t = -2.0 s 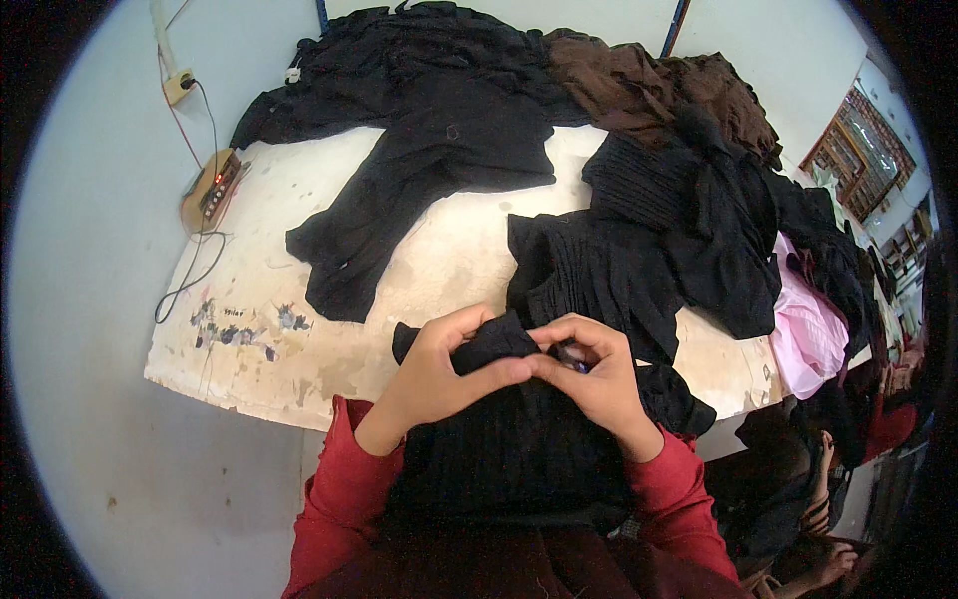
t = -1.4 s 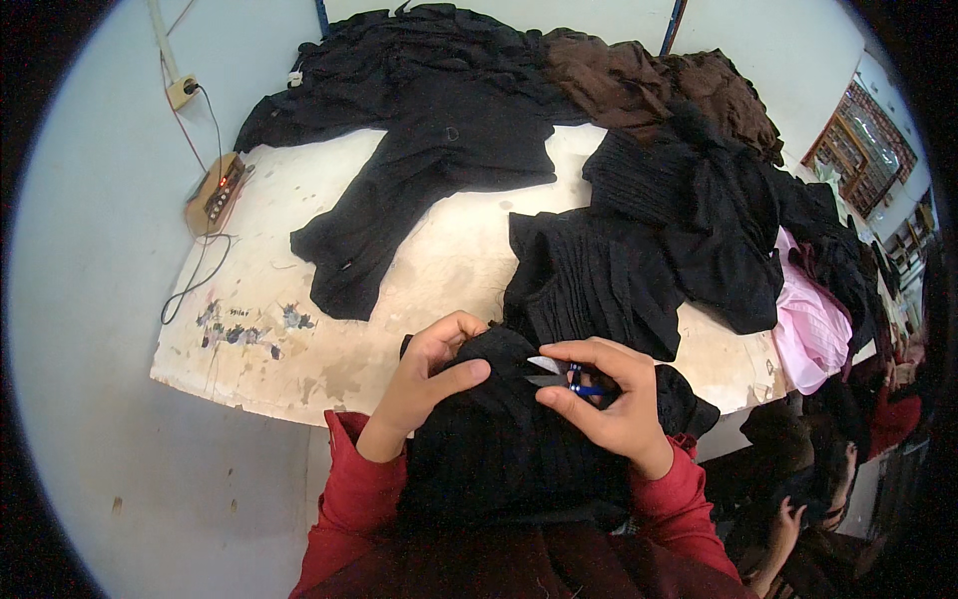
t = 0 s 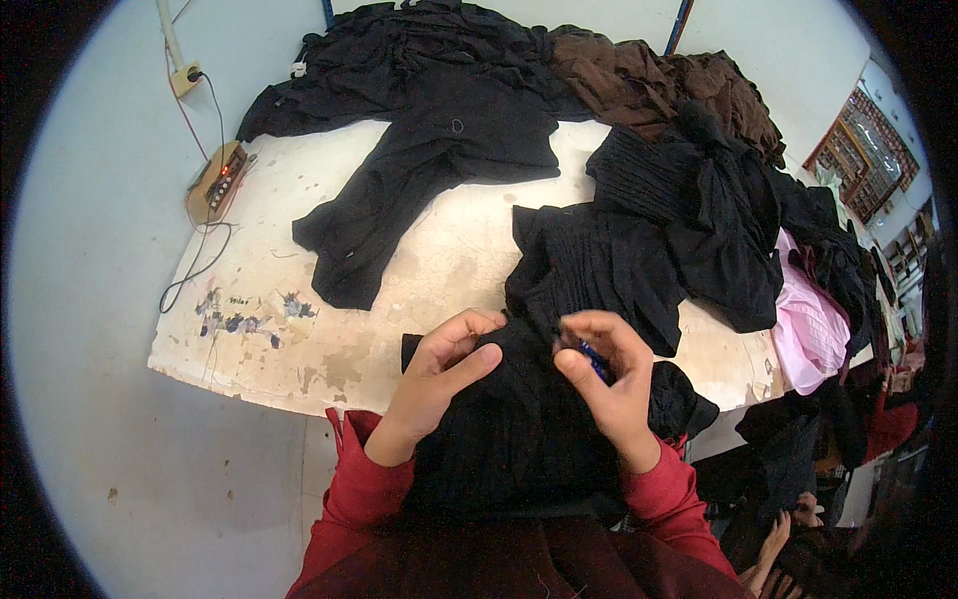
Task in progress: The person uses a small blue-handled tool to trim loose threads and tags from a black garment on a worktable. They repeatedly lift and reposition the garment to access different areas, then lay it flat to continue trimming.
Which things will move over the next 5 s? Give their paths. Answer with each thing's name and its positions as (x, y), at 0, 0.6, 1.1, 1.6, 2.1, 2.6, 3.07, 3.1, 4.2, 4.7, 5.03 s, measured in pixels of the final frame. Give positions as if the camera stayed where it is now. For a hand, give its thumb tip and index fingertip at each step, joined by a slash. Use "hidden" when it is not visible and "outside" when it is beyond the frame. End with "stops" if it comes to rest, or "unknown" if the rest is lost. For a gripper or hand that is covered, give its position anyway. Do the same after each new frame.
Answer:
black pleated garment: (516, 427) (524, 424) (528, 421) (530, 419) (529, 419) (535, 414) (534, 419) (533, 419) (537, 416) (532, 433) (533, 434)
blue-handled thread snips: (587, 355) (579, 354) (571, 357) (571, 358) (571, 357) (623, 322) (567, 350) (572, 352) (585, 344) (559, 372) (557, 373)
left hand: (494, 345)/(500, 341) (490, 368)/(473, 372) (488, 369)/(474, 375) (479, 351)/(465, 360) (483, 349)/(468, 357) (492, 357)/(476, 363) (493, 351)/(484, 354) (492, 351)/(484, 354) (497, 364)/(479, 374) (508, 369)/(483, 389) (507, 374)/(485, 393)
right hand: (550, 362)/(563, 321) (547, 364)/(557, 313) (547, 356)/(555, 333) (544, 371)/(543, 343) (542, 363)/(540, 341) (573, 325)/(577, 320) (543, 366)/(548, 336) (544, 366)/(548, 337) (554, 368)/(562, 324) (531, 387)/(544, 353) (530, 379)/(544, 358)

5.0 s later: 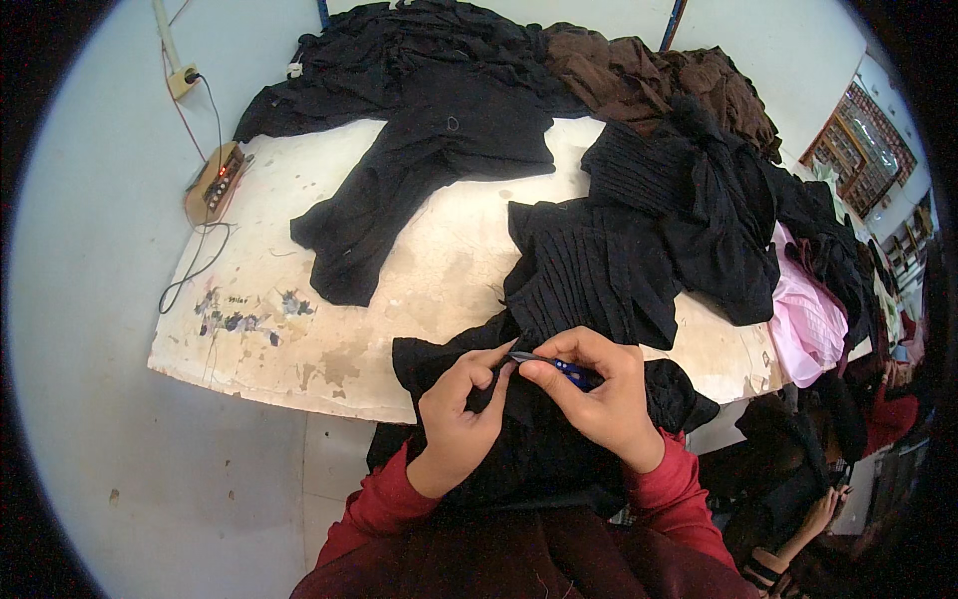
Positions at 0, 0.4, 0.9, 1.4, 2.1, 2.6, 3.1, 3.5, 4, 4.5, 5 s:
black pleated garment: (531, 427) (533, 435) (538, 423) (539, 433) (539, 449) (549, 421) (530, 405) (526, 421) (538, 408) stops
blue-handled thread snips: (554, 365) (555, 369) (580, 354) (571, 380) (576, 385) (577, 346) (594, 335) (544, 368) (603, 365) (614, 392) (609, 375)
left hand: (505, 367)/(483, 386) (504, 375)/(483, 377) (508, 370)/(456, 329) (508, 380)/(522, 347) (523, 384)/(523, 343) (537, 361)/(518, 321) (496, 348)/(473, 340) (494, 356)/(447, 316) (501, 367)/(488, 369) (474, 384)/(484, 393) (476, 386)/(489, 395)
right hand: (528, 372)/(542, 351) (510, 381)/(510, 342) (549, 368)/(557, 331) (548, 395)/(562, 367) (529, 400)/(530, 352) (538, 355)/(529, 320) (554, 340)/(576, 299) (519, 376)/(533, 350) (559, 358)/(561, 350) (565, 381)/(565, 353) (563, 367)/(569, 357)

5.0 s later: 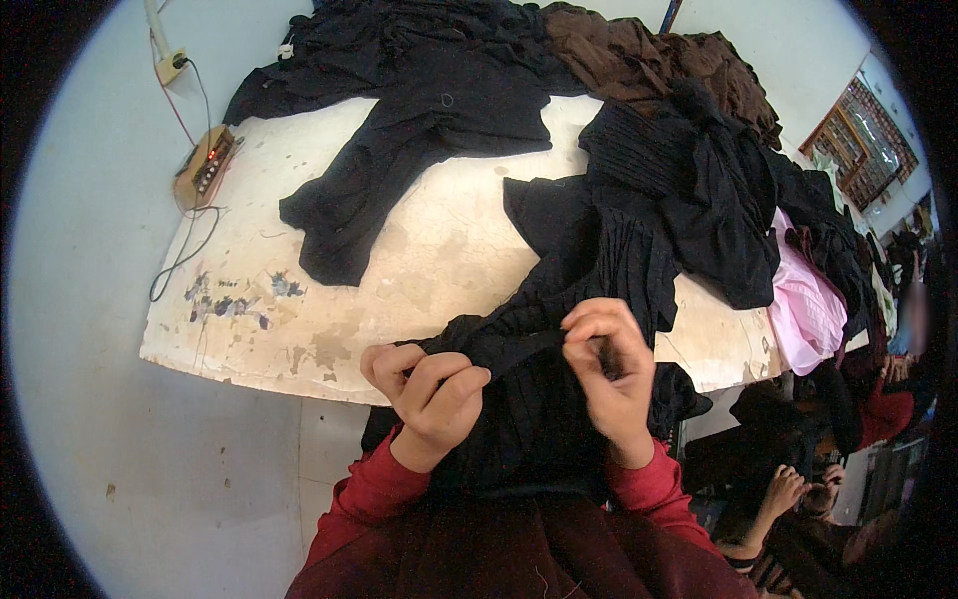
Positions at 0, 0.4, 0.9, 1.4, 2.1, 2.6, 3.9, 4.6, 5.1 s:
black pleated garment: (536, 392) (532, 393) (532, 393) (544, 402) (537, 394) (552, 378) (536, 418) (542, 413) (538, 421)
blue-handled thread snips: (608, 356) (583, 374) (589, 376) (549, 308) (596, 295) (613, 210) (550, 328) (559, 323) (534, 338)
left hand: (469, 368)/(483, 377) (467, 369)/(480, 384) (473, 373)/(483, 388) (478, 382)/(472, 388) (475, 342)/(457, 337) (478, 333)/(469, 330) (488, 352)/(459, 368) (485, 357)/(472, 369) (486, 355)/(472, 360)
right hand: (560, 348)/(567, 338) (556, 383)/(573, 353) (569, 380)/(580, 362) (530, 322)/(504, 256) (552, 306)/(547, 252) (566, 210)/(564, 207) (534, 338)/(546, 323) (538, 333)/(551, 320) (516, 354)/(529, 330)

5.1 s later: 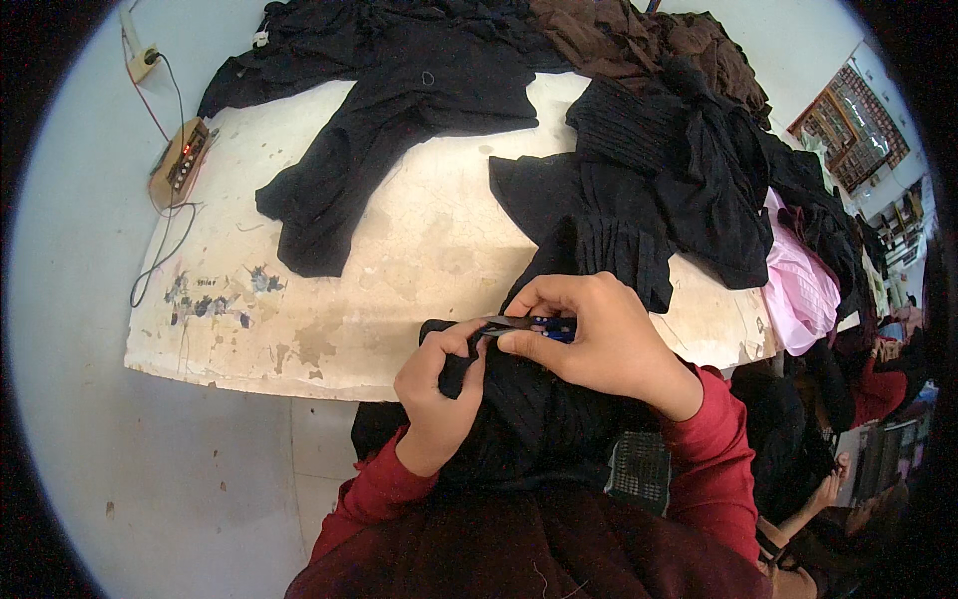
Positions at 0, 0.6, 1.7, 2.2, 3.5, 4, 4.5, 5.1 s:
black pleated garment: (536, 412) (535, 414) (527, 397) (520, 410) (520, 410) (516, 414) (515, 394) (519, 379)
blue-handled thread snips: (530, 325) (530, 329) (544, 283) (523, 326) (523, 334) (517, 318) (536, 258) (577, 296)
left hand: (479, 344)/(464, 351) (480, 353)/(469, 354) (475, 335)/(458, 326) (475, 336)/(460, 331) (475, 334)/(461, 327) (477, 336)/(461, 328) (466, 354)/(479, 329) (414, 318)/(435, 314)
right hand: (511, 343)/(523, 317) (517, 347)/(525, 323) (515, 312)/(503, 264) (506, 342)/(514, 321) (497, 348)/(508, 324) (485, 340)/(489, 306) (499, 281)/(503, 295) (570, 316)/(544, 272)

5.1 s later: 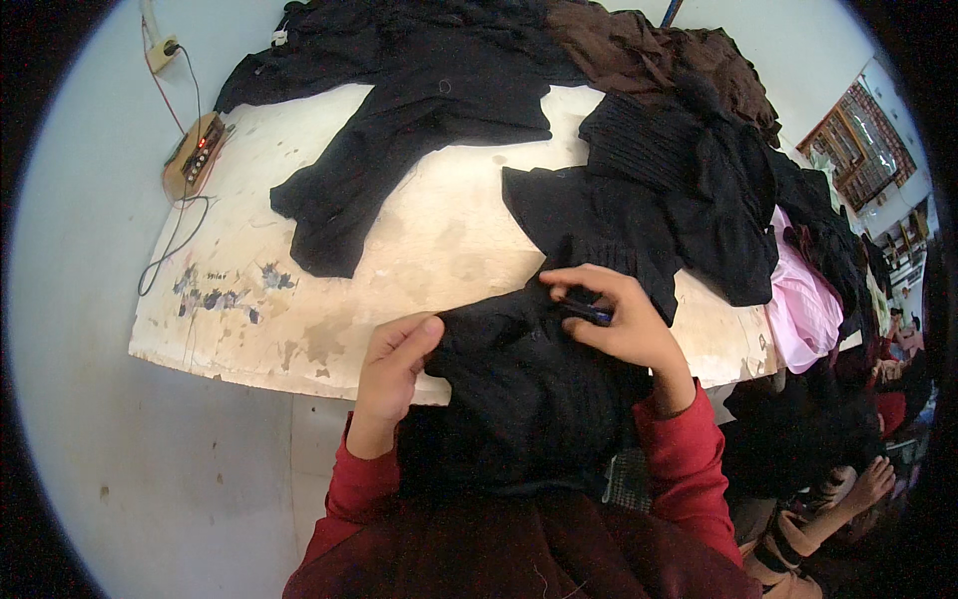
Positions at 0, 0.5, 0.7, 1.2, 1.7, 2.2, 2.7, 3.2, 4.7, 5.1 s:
black pleated garment: (524, 386) (561, 385) (561, 387) (551, 399) (549, 400) (561, 370) (549, 381) (555, 377) (537, 407) (547, 376)
blue-handled thread snips: (584, 307) (594, 312) (599, 314) (573, 350) (567, 348) (689, 223) (606, 352) (660, 332) (576, 378) (660, 303)
left hand: (424, 322)/(445, 319) (535, 362)/(517, 326) (546, 357)/(533, 348) (533, 352)/(527, 348) (531, 352)/(525, 349) (523, 366)/(523, 362) (502, 370)/(515, 367) (514, 377)/(521, 395) (521, 390)/(509, 416) (528, 393)/(517, 419)
right hand: (576, 327)/(553, 283) (553, 346)/(550, 330) (558, 338)/(554, 309) (569, 360)/(576, 334) (570, 357)/(575, 334) (620, 254)/(610, 250) (558, 360)/(560, 344) (623, 334)/(638, 296) (554, 388)/(534, 361) (618, 305)/(619, 275)

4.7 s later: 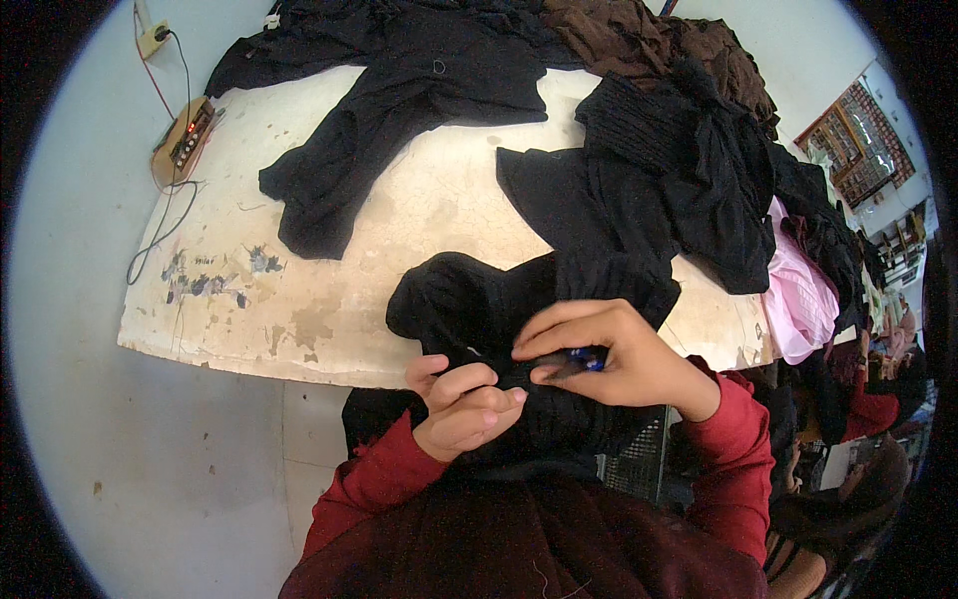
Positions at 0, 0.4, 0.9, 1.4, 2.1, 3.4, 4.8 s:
black pleated garment: (531, 392) (542, 360) (539, 345) (545, 361) (539, 353) (581, 157) (452, 263)
blue-handled thread snips: (573, 362) (660, 285) (572, 416) (608, 357) (566, 376) hidden (583, 439)
right hand: (550, 373)/(529, 344) (616, 287)/(617, 256) (569, 395)/(542, 369) (597, 361)/(602, 326) (579, 385)/(586, 363) unknown

